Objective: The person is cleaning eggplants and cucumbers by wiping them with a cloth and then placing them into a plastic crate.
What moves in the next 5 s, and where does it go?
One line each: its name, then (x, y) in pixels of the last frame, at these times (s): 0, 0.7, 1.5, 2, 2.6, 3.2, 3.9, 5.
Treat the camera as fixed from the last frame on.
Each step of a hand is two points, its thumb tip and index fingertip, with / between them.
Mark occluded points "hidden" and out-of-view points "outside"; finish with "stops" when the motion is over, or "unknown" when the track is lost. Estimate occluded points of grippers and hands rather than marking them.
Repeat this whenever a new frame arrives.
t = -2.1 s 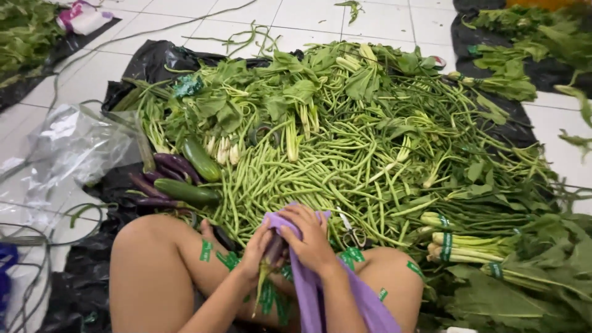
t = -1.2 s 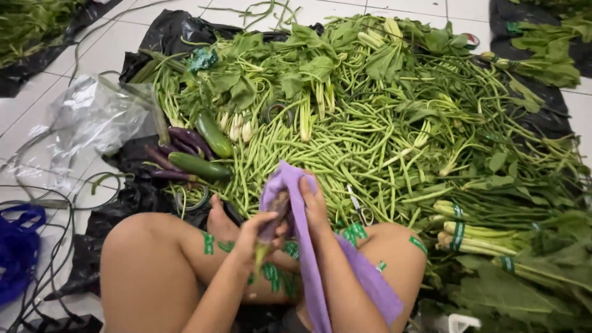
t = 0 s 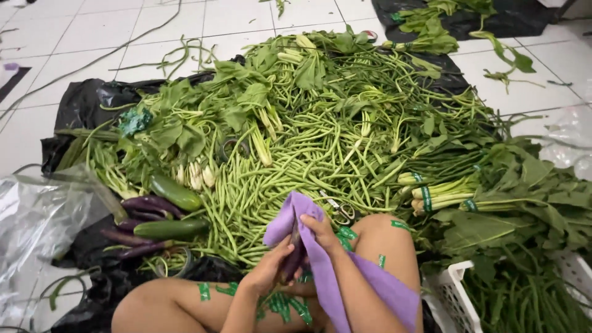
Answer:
purple eggplant: (292, 256) (261, 204) hidden hidden hidden hidden hidden hidden
purple cloth: (324, 259) (335, 280) (308, 270) (309, 272) (313, 271) (321, 269) (325, 261) (323, 260)
left hand: (290, 246)/(302, 235) (262, 217)/(269, 206) (257, 232)/(274, 219) (263, 229)/(278, 220) (275, 235)/(284, 226) (294, 256)/(294, 236) stops
right hand: (304, 218)/(301, 207) (277, 274)/(272, 237) (276, 243)/(257, 217) (270, 249)/(260, 219) (275, 238)/(270, 210) (297, 221)/(295, 209) (297, 219)/(301, 203) (300, 213)/(301, 204)

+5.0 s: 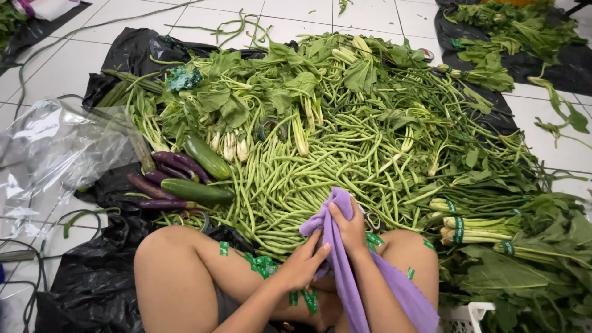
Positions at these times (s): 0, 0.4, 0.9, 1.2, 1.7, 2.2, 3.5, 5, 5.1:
purple eggplant: hidden hidden hidden (322, 258) (322, 258) (321, 256) (308, 251) (312, 245) (315, 250)
purple cloth: (344, 259) (344, 259) (345, 259) (345, 258) (345, 258) (343, 259) (338, 272) stops
left hand: (327, 246)/(325, 227) (327, 246)/(323, 229) (328, 246)/(324, 229) (327, 246)/(325, 229) (328, 247)/(325, 230) (323, 239)/(323, 225) (300, 220)/(319, 239) (311, 225)/(316, 210) (313, 226)/(324, 222)
right hand: (333, 207)/(334, 199) (334, 206)/(336, 196) (334, 205)/(336, 197) (333, 206)/(337, 197) (335, 206)/(337, 197) (331, 208)/(340, 195) (319, 219)/(314, 210) (331, 214)/(319, 214) (332, 211)/(326, 205)

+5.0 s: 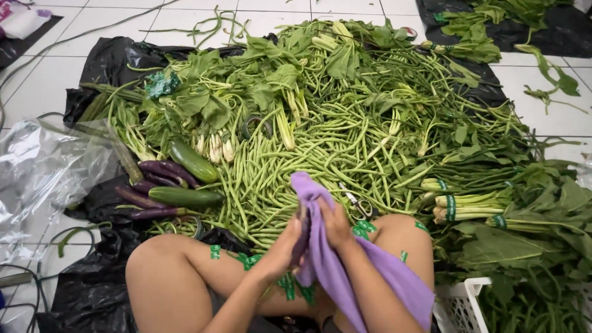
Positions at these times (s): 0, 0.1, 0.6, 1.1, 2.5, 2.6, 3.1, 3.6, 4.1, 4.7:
purple eggplant: (302, 239) (305, 243) (302, 240) (301, 248) (351, 200) (389, 194) outside outside outside hidden
purple cloth: (331, 259) (333, 259) (332, 262) (337, 262) (339, 270) (345, 269) (359, 280) (309, 267) (303, 269) (364, 285)
left hand: (295, 219)/(303, 203) (298, 219)/(312, 214) (289, 222)/(310, 244) (305, 234)/(302, 215) (327, 244)/(331, 225) (327, 249)/(330, 231) (326, 246)/(332, 232) (294, 225)/(299, 223) (291, 225)/(296, 224) (322, 261)/(335, 230)
right hand: (319, 205)/(308, 206) (319, 202)/(313, 196) (315, 205)/(305, 207) (309, 203)/(307, 193) (361, 202)/(350, 205) (403, 202)/(385, 211) outside outside outside (563, 303)/(588, 302)

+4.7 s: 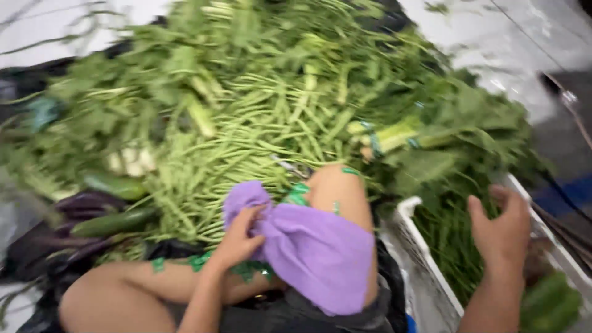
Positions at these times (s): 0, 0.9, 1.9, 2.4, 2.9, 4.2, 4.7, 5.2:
purple cloth: (305, 248) (218, 176) (204, 184) (203, 180) (208, 175) (242, 213) (250, 237) (192, 230)
green cucumber with yellowish end: (115, 185) (115, 185) (88, 196) (91, 197) (113, 200) (179, 200) (230, 228) (126, 194)
left hand: (259, 241)/(264, 206) (77, 181)/(75, 177) (130, 202)/(99, 188) (122, 202)/(89, 189) (108, 212)/(97, 195) (172, 200)/(179, 200) (231, 234)/(235, 211) (188, 225)/(188, 205)
right hand: (469, 205)/(488, 196) (223, 153)/(226, 142) (214, 146)/(216, 153) (221, 146)/(223, 153) (224, 189)/(226, 169) (226, 163)/(221, 159) (226, 193)/(233, 166) (244, 203)/(249, 178)

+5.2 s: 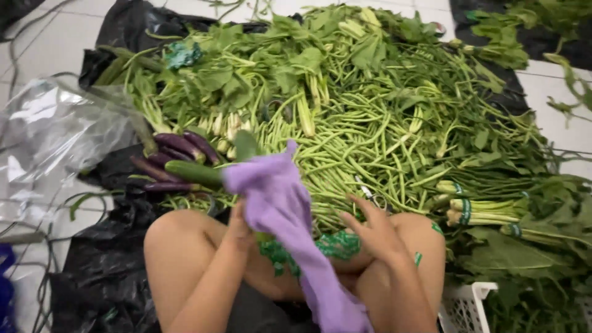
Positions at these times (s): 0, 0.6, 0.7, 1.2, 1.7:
purple cloth: (287, 217) (237, 201) (237, 199) (267, 207) (270, 211)
green cucumber with yellowish end: (248, 162) (210, 190) (212, 194) (250, 208) (254, 211)
left hand: (289, 212)/(288, 194) (240, 186)/(249, 179) (240, 184)/(249, 178) (250, 179)/(262, 176) (245, 177)/(258, 175)
right hand: (344, 216)/(351, 195) (378, 241)/(380, 223) (376, 237)/(380, 220) (362, 223)/(373, 215) (378, 222)/(374, 209)

